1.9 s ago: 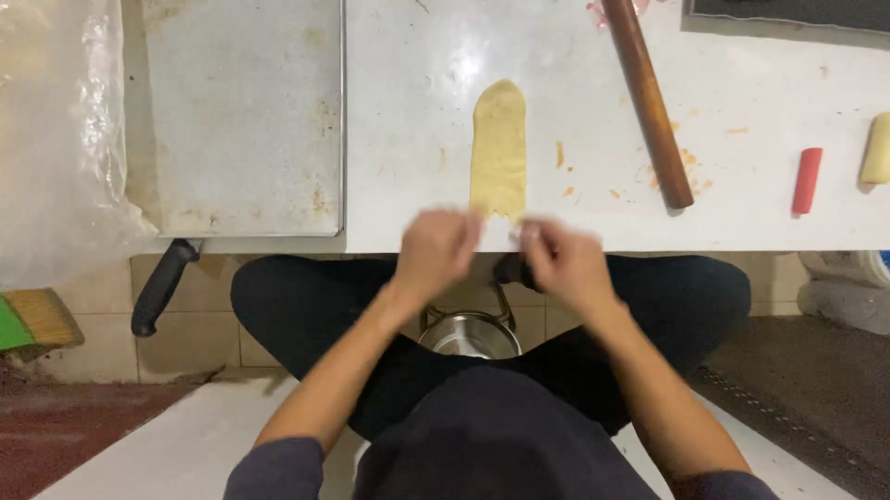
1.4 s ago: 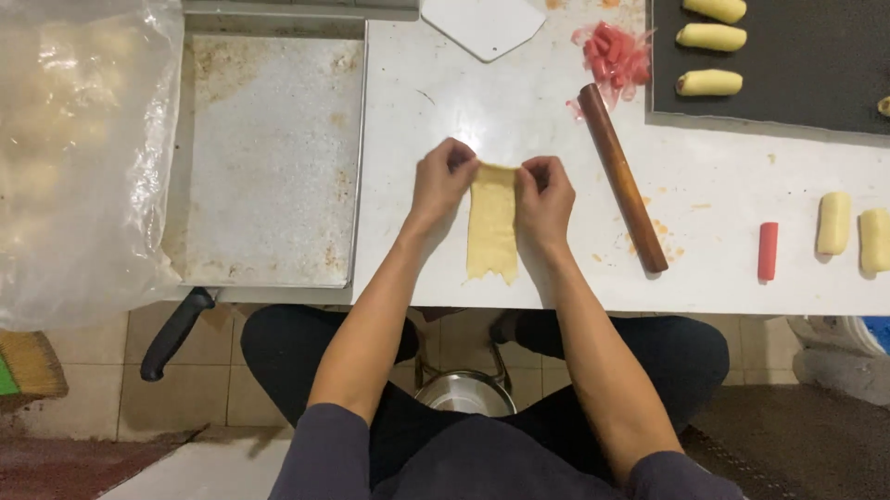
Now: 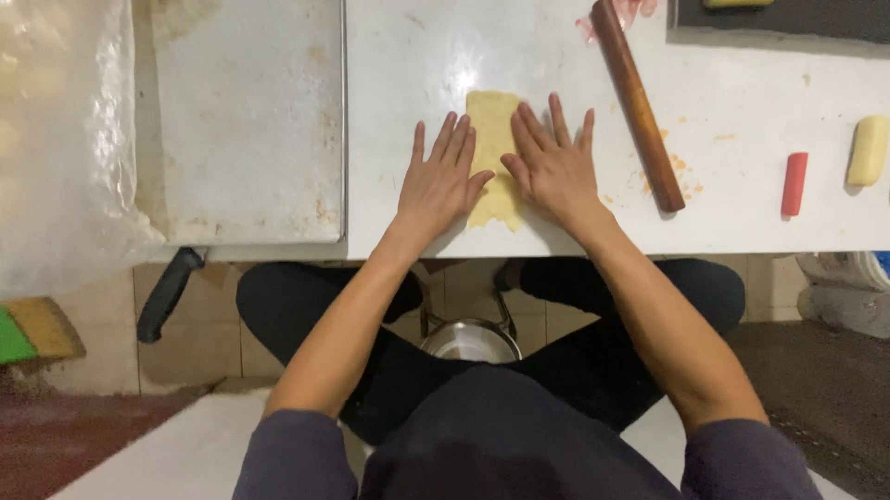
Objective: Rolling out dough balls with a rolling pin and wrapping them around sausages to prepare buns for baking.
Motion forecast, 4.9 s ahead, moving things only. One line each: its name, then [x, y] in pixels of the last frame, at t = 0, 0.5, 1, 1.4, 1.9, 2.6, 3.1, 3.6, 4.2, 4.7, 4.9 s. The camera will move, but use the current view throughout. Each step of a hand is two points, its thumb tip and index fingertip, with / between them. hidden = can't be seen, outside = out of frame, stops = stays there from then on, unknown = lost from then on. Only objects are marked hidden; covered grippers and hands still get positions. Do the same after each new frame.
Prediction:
red sausage: [794, 183] [794, 183] [794, 183] [794, 183] [794, 183] [794, 183] [651, 194] [511, 224] [497, 96] [496, 107] [499, 107]
left hand: [492, 174]/[472, 132] [489, 148]/[479, 106] [487, 198]/[470, 156] [486, 233]/[468, 185] [488, 255]/[471, 203] [488, 191]/[455, 142] [505, 216]/[513, 194] [526, 231]/[522, 208] [475, 98]/[477, 89] [495, 107]/[484, 97] [497, 110]/[484, 98]
right hand: [509, 152]/[518, 111] [505, 131]/[503, 90] [512, 187]/[521, 147] [504, 220]/[520, 178] [505, 232]/[522, 182] [763, 174]/[809, 162] [629, 197]/[645, 187] [538, 218]/[525, 218] [515, 104]/[513, 87] [513, 105]/[513, 98] [507, 110]/[512, 104]

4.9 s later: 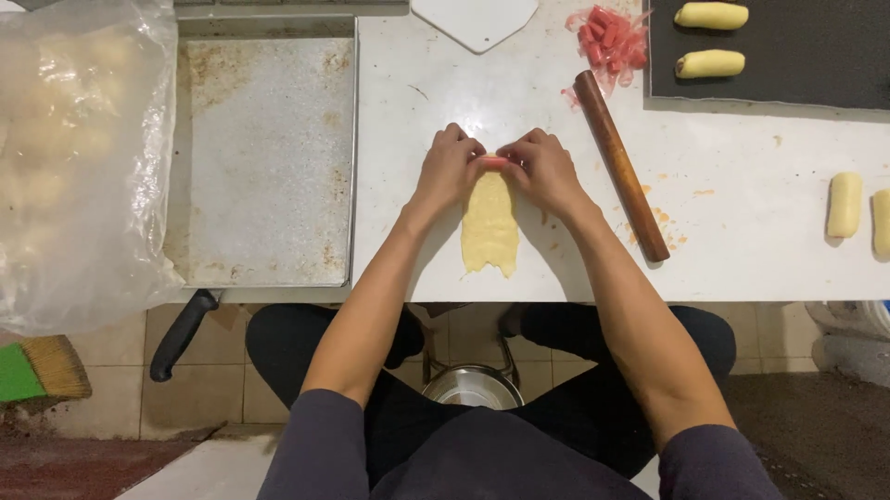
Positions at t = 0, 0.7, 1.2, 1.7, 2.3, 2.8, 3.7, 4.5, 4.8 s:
yellow dough piece: [489, 218] [490, 238] [490, 202] [491, 197] [491, 219] [492, 217] [490, 247] [498, 270] [495, 285]
left hand: [491, 166]/[479, 155] [484, 196]/[488, 174] [495, 217]/[490, 186] [492, 238]/[487, 210] [491, 232]/[487, 204] [494, 258]/[492, 232] [487, 289]/[485, 265] [474, 292]/[473, 250] [471, 300]/[485, 261]
right hand: [499, 166]/[504, 160] [497, 186]/[493, 169] [497, 210]/[492, 186] [500, 231]/[490, 213] [509, 227]/[501, 203] [497, 251]/[492, 228] [507, 287]/[493, 266] [517, 294]/[520, 270] [496, 294]/[494, 264]

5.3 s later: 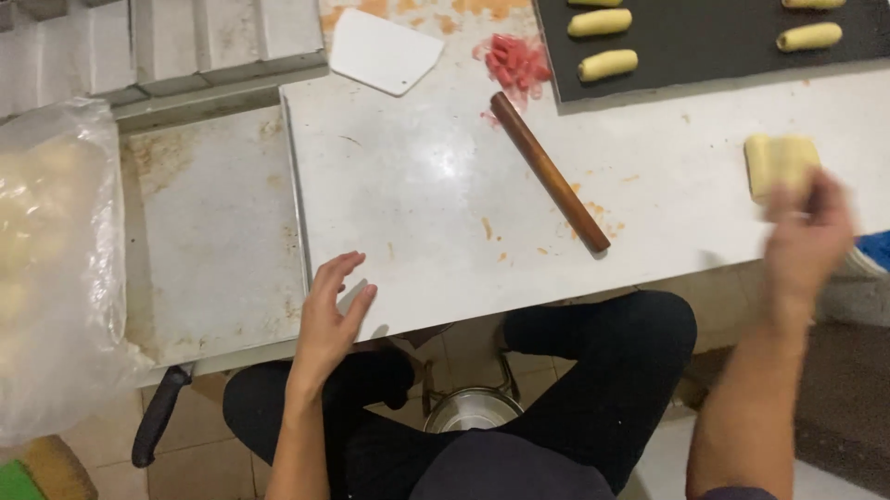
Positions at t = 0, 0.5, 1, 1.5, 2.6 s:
yellow dough piece: [793, 169] [842, 173] [820, 175] hidden hidden
pile of red plastic sausage wrappers: [516, 64] [516, 64] [516, 64] [497, 52] [451, 5]
left hand: [371, 286]/[366, 257] [389, 284]/[387, 267] [390, 277]/[389, 263] [389, 273]/[385, 257] [393, 277]/[382, 260]
right hand: [782, 181]/[805, 170] [838, 176]/[852, 179] [556, 103]/[588, 60] [505, 60]/[515, 49] [490, 88]/[486, 80]

